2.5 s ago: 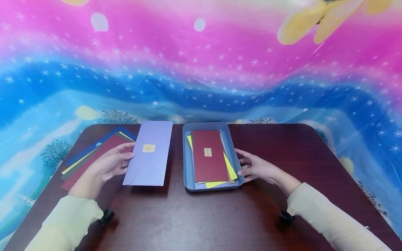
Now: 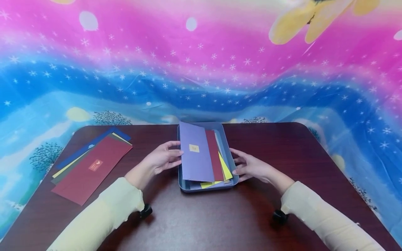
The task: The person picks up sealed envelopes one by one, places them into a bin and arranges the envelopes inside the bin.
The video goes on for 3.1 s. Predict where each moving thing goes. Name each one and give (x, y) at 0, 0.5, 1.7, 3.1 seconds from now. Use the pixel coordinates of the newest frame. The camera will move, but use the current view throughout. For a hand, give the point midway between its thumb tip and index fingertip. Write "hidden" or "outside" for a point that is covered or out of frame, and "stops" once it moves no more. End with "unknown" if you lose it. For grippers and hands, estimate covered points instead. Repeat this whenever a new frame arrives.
left hand: (184, 147) (188, 146) (185, 146) (137, 130)

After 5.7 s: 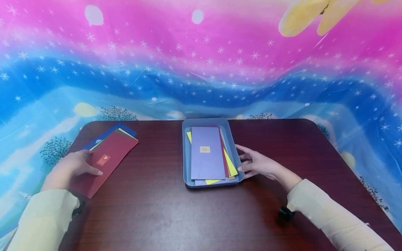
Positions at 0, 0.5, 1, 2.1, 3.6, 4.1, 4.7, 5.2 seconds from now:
maroon envelope with heart seal: hidden hidden (103, 160) (113, 151) (158, 148) (172, 147) (185, 148) (193, 147)

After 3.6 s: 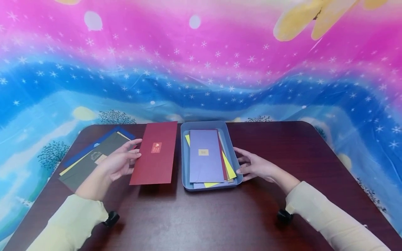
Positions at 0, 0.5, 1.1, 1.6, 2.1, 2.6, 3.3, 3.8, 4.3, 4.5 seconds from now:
maroon envelope with heart seal: (156, 151) (171, 150) (183, 151) (191, 150) (200, 150) (203, 152) (203, 154) (206, 156) stops
left hand: (144, 146) (157, 147) (168, 148) (175, 145) (186, 144) (190, 145) (189, 146) (186, 145) (178, 130) (170, 124)

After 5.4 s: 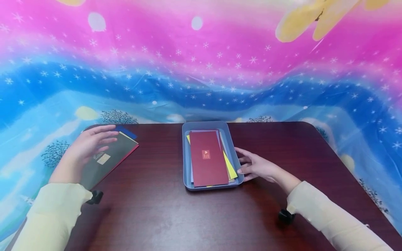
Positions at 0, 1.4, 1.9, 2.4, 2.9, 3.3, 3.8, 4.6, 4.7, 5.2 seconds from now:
olive green envelope with gold crest: (101, 160) hidden hidden (107, 156) (113, 156) (119, 155) (135, 149) (157, 144) (160, 144) (171, 144)

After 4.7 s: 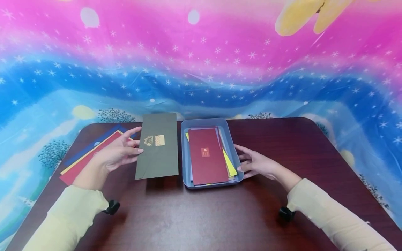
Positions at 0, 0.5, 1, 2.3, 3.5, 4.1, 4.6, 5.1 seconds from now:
olive green envelope with gold crest: (158, 143) (170, 143) (182, 146) (204, 154) (209, 156) stops
left hand: (143, 138) (155, 138) (167, 142) (190, 149) (201, 158) (209, 184) (210, 161) (192, 143)

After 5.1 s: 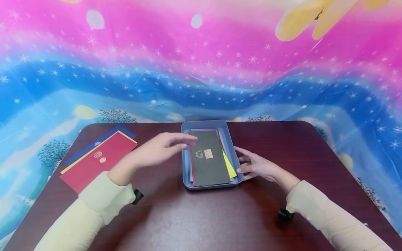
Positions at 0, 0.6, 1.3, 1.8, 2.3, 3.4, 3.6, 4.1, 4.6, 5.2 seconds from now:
bright red envelope with round seal: (100, 160) (100, 160) (100, 160) (101, 160) (101, 159) (110, 151) (117, 147) (134, 143) (153, 137) (173, 140)
left hand: (193, 143) (145, 136) (110, 147) unknown

